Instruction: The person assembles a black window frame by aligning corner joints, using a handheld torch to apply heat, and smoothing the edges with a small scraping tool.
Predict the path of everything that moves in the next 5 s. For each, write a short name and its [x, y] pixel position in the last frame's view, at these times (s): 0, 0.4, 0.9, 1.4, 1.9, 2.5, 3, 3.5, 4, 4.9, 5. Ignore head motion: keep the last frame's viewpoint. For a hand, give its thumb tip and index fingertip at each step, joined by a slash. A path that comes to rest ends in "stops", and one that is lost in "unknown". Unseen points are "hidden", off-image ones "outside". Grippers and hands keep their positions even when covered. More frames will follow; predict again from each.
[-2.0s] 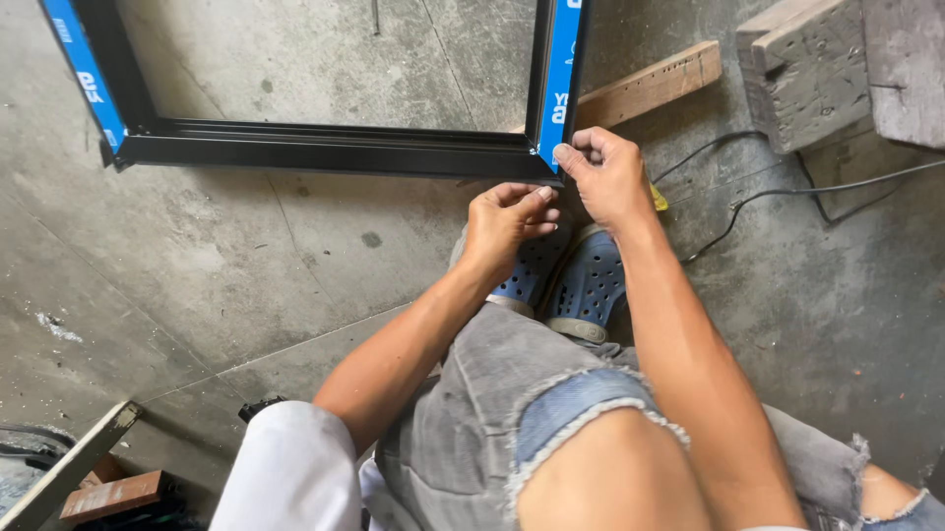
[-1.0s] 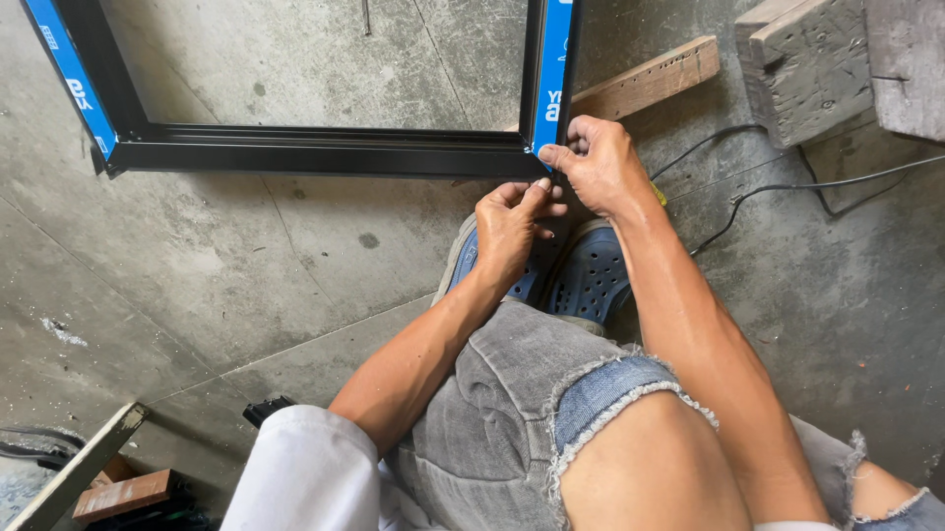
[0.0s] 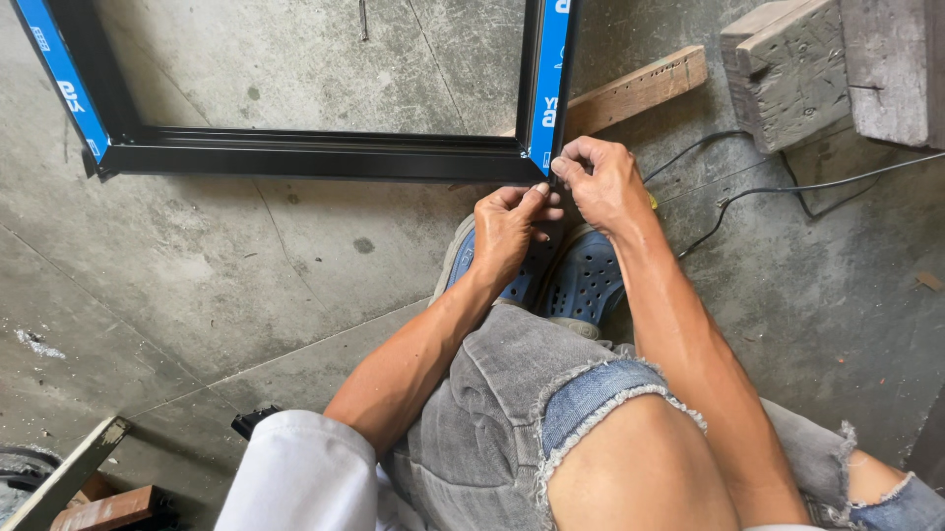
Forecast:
black window frame with blue tape: [322, 155] [317, 156] [324, 155] [322, 156] [313, 152] [344, 157] [360, 158] [329, 162] [349, 130] [338, 91] [339, 91]
orange soldering gun: hidden hidden hidden hidden outside outside [829, 268] outside [679, 233] [631, 202] [631, 202]
left hand: [546, 193]/[548, 200] [545, 193]/[547, 199] [539, 192]/[541, 199] [541, 192]/[542, 202] [542, 191]/[540, 199] [550, 185]/[548, 198] [547, 185]/[547, 194] [542, 186]/[534, 190] [550, 147]/[531, 152] [542, 127]/[533, 134] [547, 128]/[542, 135]
right hand: [561, 170]/[557, 177] [559, 187]/[555, 197] [560, 177]/[556, 179] [561, 187]/[554, 192] [674, 216]/[683, 212] outside [758, 272]/[862, 278] [887, 389]/outside [662, 251]/[697, 235] [618, 230]/[654, 213] [616, 230]/[654, 212]

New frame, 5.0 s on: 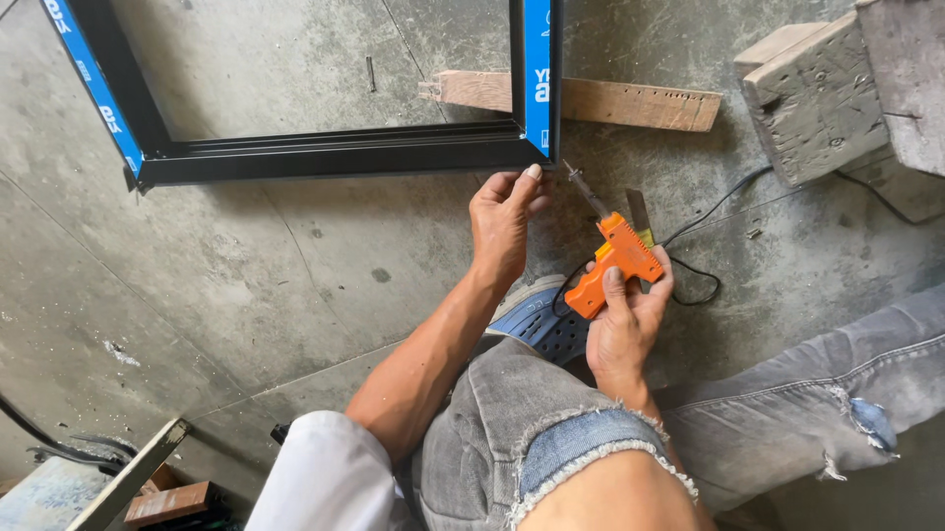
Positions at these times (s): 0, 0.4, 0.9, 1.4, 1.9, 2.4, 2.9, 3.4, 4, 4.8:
right hand: [614, 275]/[657, 256] [613, 277]/[656, 254] [609, 267]/[652, 241] [609, 265]/[649, 239] [608, 264]/[647, 238] [610, 259]/[648, 233] [607, 261]/[645, 236] [612, 260]/[655, 233] [611, 261]/[655, 233] [617, 262]/[664, 234]

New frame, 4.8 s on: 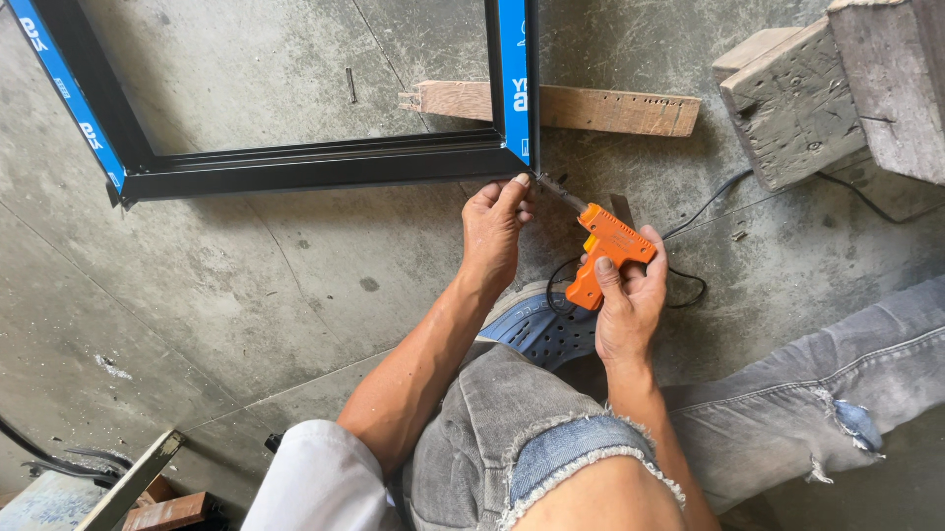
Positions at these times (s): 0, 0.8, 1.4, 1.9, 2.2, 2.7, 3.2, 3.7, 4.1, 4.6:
orange soldering gun: [611, 242] [614, 245] [615, 243] [610, 246] [614, 243] [613, 242] [621, 244] [650, 161] stops
right hand: [603, 266]/[649, 237] [605, 270]/[652, 242] [607, 269]/[653, 241] [602, 272]/[644, 244] [613, 268]/[651, 242] [618, 265]/[657, 239] [632, 268]/[667, 245] [645, 193]/[697, 186] [547, 169]/[544, 173] [551, 171]/[546, 177]

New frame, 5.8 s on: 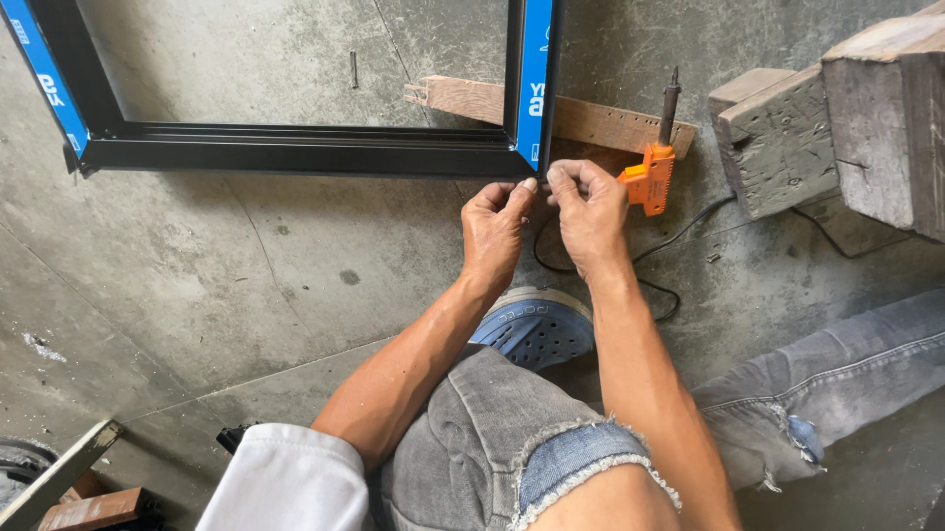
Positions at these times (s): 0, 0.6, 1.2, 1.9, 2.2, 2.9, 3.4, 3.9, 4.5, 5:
black window frame with blue tape: [310, 150] [315, 150] [320, 147] [387, 132] [425, 140] [389, 139] [384, 136] [395, 133] [394, 137] [387, 134]
orange soldering gun: [653, 176] [647, 179] [656, 203] [633, 258] [620, 236] [600, 224] [599, 222] [665, 257] [654, 256] [656, 253]
left hand: [537, 190]/[536, 200] [543, 192]/[544, 199] [554, 200]/[546, 201] [513, 156]/[504, 176] [534, 173]/[535, 159] [543, 127]/[501, 85] [543, 127]/[500, 84] [564, 201]/[567, 166] [560, 206]/[571, 165] [558, 214]/[570, 165]
right hand: [556, 177]/[550, 176] [615, 199]/[669, 197] [621, 204]/[660, 208] [595, 261]/[637, 266] [584, 245]/[625, 239] [565, 236]/[603, 227] [563, 232]/[601, 222] [643, 264]/[657, 267] [630, 262]/[647, 262] [631, 260]/[648, 260]

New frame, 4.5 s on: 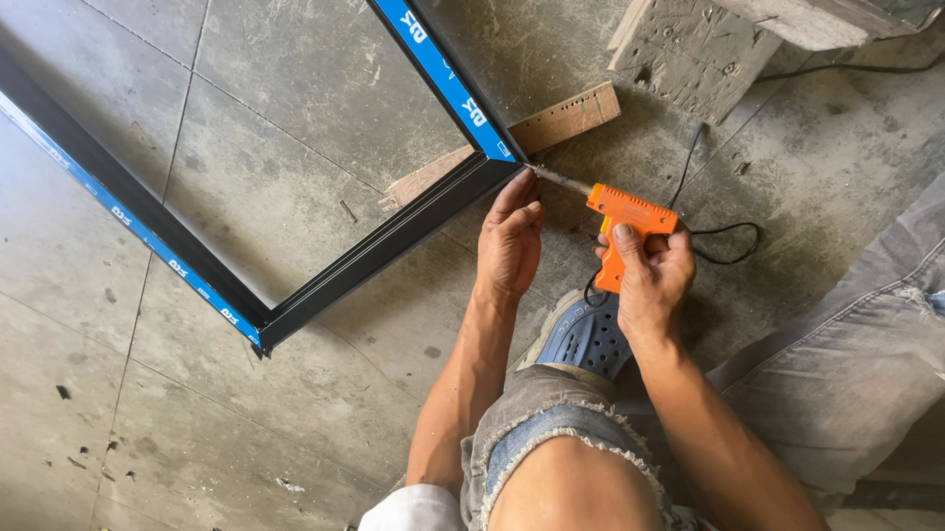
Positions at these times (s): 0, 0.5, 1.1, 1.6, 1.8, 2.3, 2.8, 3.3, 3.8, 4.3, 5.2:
black window frame with blue tape: [390, 243] [388, 242] [390, 243] [389, 244] [390, 245] [386, 246] [382, 248] [375, 245] [375, 245] [374, 239] [433, 239]
orange soldering gun: [626, 220] [627, 216] [629, 216] [632, 215] [634, 217] [678, 237] [675, 237] [735, 182] outside outside outside
left hand: [542, 217]/[532, 181] [549, 223]/[535, 179] [551, 223]/[533, 180] [536, 200]/[533, 175] [532, 186]/[533, 171] [534, 165]/[530, 171] [541, 170]/[534, 170] [588, 267]/[577, 283] [523, 340]/[529, 347] [301, 293]/[277, 293] [276, 295]/[278, 312]
right hand: [622, 232]/[648, 220] [623, 229]/[650, 217] [623, 229]/[652, 218] [624, 229]/[653, 219] [629, 231]/[658, 219] [675, 247]/[704, 234] [672, 250]/[700, 236] [744, 192]/[777, 179] outside [788, 504]/[777, 513] [487, 171]/[545, 159]

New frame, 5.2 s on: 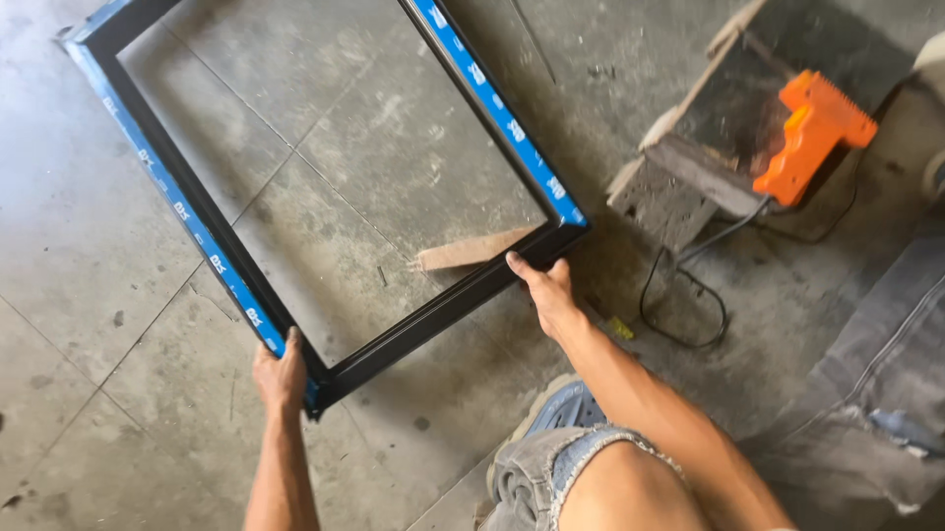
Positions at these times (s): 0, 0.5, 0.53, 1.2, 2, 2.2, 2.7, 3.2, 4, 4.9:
black window frame with blue tape: [443, 313] [473, 316] [476, 311] [488, 190] [508, 216] [510, 219] [510, 210] [507, 209] [510, 205] [488, 208]
flat wooden plank: [487, 248] [487, 248] [487, 248] [487, 248] [487, 248] [487, 248] [487, 248] [524, 243] [520, 289] [520, 289]
small blade with yellow handle: [611, 320] [611, 320] [611, 320] [611, 320] [611, 320] [611, 320] [611, 320] [610, 342] [608, 381] [563, 330]
left hand: [296, 336]/[290, 353] [347, 413]/[357, 421] [356, 412]/[368, 423] [432, 315]/[442, 344] [470, 306]/[476, 325] [516, 333]/[517, 337] [522, 338]/[522, 343] [517, 339]/[517, 348] [521, 323]/[519, 327] [497, 295]/[479, 278]
right hand: [507, 259]/[548, 262] [490, 279]/[495, 272] [486, 274]/[493, 261] [502, 234]/[503, 245] [566, 323]/[571, 319] [605, 322]/[614, 299] [604, 323]/[604, 302] [550, 248]/[563, 219] [583, 341]/[588, 326] [557, 325]/[555, 313]

